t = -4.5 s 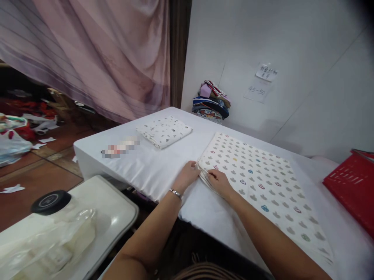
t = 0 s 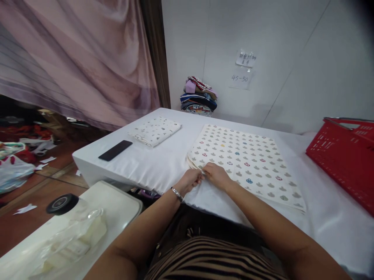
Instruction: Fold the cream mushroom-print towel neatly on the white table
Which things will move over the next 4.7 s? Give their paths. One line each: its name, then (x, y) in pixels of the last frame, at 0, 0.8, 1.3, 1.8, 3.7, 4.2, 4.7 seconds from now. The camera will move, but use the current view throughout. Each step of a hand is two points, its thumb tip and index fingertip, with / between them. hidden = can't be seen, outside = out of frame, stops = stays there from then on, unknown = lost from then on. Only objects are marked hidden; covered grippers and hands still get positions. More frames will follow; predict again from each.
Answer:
cream mushroom-print towel: (242, 156) (240, 155) (241, 153) (239, 151) (232, 153) (231, 156) (235, 148)
right hand: (206, 172)/(202, 174) (223, 168)/(221, 162) (220, 165)/(219, 159) (232, 165)/(232, 158) (228, 143)/(229, 140) (228, 136)/(230, 133) (219, 153)/(219, 148)

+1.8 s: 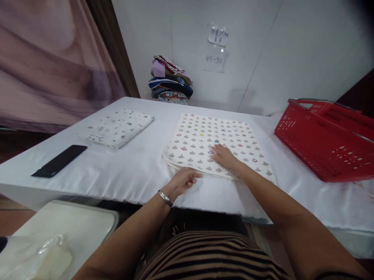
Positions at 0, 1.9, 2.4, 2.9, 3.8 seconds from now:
cream mushroom-print towel: (217, 141) (212, 143) (212, 146) (214, 138) (215, 142)
right hand: (212, 156)/(211, 148) (206, 133)/(207, 130) (206, 126)/(208, 122) (198, 145)/(198, 139) (224, 175)/(219, 170)

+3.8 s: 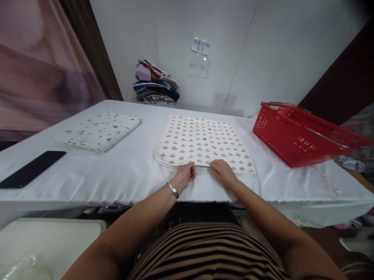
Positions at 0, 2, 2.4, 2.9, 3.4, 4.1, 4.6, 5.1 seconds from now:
left hand: (194, 163)/(193, 166) (205, 169)/(200, 176) unknown
right hand: (212, 169)/(208, 166) (206, 136)/(208, 133) (203, 129)/(206, 126) (206, 128)/(209, 125) (227, 140)/(227, 137) (217, 168)/(212, 163) (224, 164)/(219, 165) (222, 163)/(218, 164)

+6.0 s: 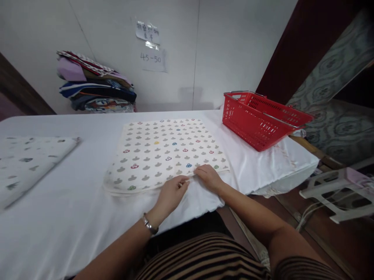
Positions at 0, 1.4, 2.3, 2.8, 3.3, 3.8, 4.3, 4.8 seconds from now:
left hand: (187, 182)/(189, 180) (176, 179)/(181, 176) (175, 180)/(180, 179) (177, 180)/(181, 179) (179, 184)/(182, 181) (169, 185)/(174, 181) (164, 184)/(168, 184) (164, 183)/(169, 181)
right hand: (198, 175)/(193, 174) (200, 171)/(195, 171) (228, 164)/(230, 171) (226, 167)/(233, 176) (231, 166)/(236, 171) (229, 166)/(231, 163) (195, 179)/(190, 179) (195, 175)/(190, 176)

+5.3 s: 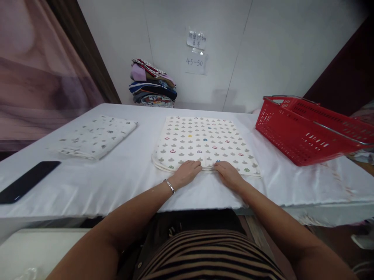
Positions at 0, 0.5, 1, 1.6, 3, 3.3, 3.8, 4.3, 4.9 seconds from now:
left hand: (197, 169)/(199, 170) (199, 172)/(199, 174) (198, 172)/(200, 174) (202, 170)/(202, 171) (201, 169)/(201, 172) (198, 171)/(202, 170) (198, 172)/(201, 171) (177, 170)/(182, 167) (176, 170)/(178, 171)
right hand: (219, 171)/(213, 170) (217, 172)/(213, 172) (215, 173)/(211, 172) (257, 169)/(258, 170) (260, 169)/(261, 167) (260, 173)/(260, 170) (217, 171)/(213, 170) (202, 172)/(198, 172) (180, 172)/(179, 172)

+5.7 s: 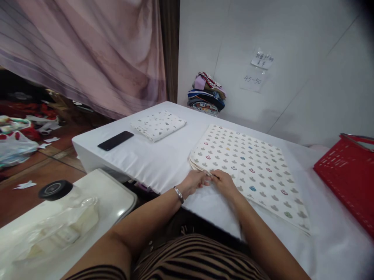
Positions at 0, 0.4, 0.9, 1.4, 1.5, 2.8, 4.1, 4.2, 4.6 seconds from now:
left hand: (206, 172)/(208, 176) (204, 174)/(205, 177) (199, 169)/(200, 174) (195, 160)/(195, 168) (194, 159)/(194, 167) unknown
right hand: (211, 175)/(208, 179) (212, 175)/(208, 177) (209, 178)/(205, 177) (201, 170)/(199, 169) (200, 168)/(198, 166) (195, 165)/(194, 166) (306, 219)/(298, 219) (316, 223)/(307, 221) (307, 217)/(304, 220)

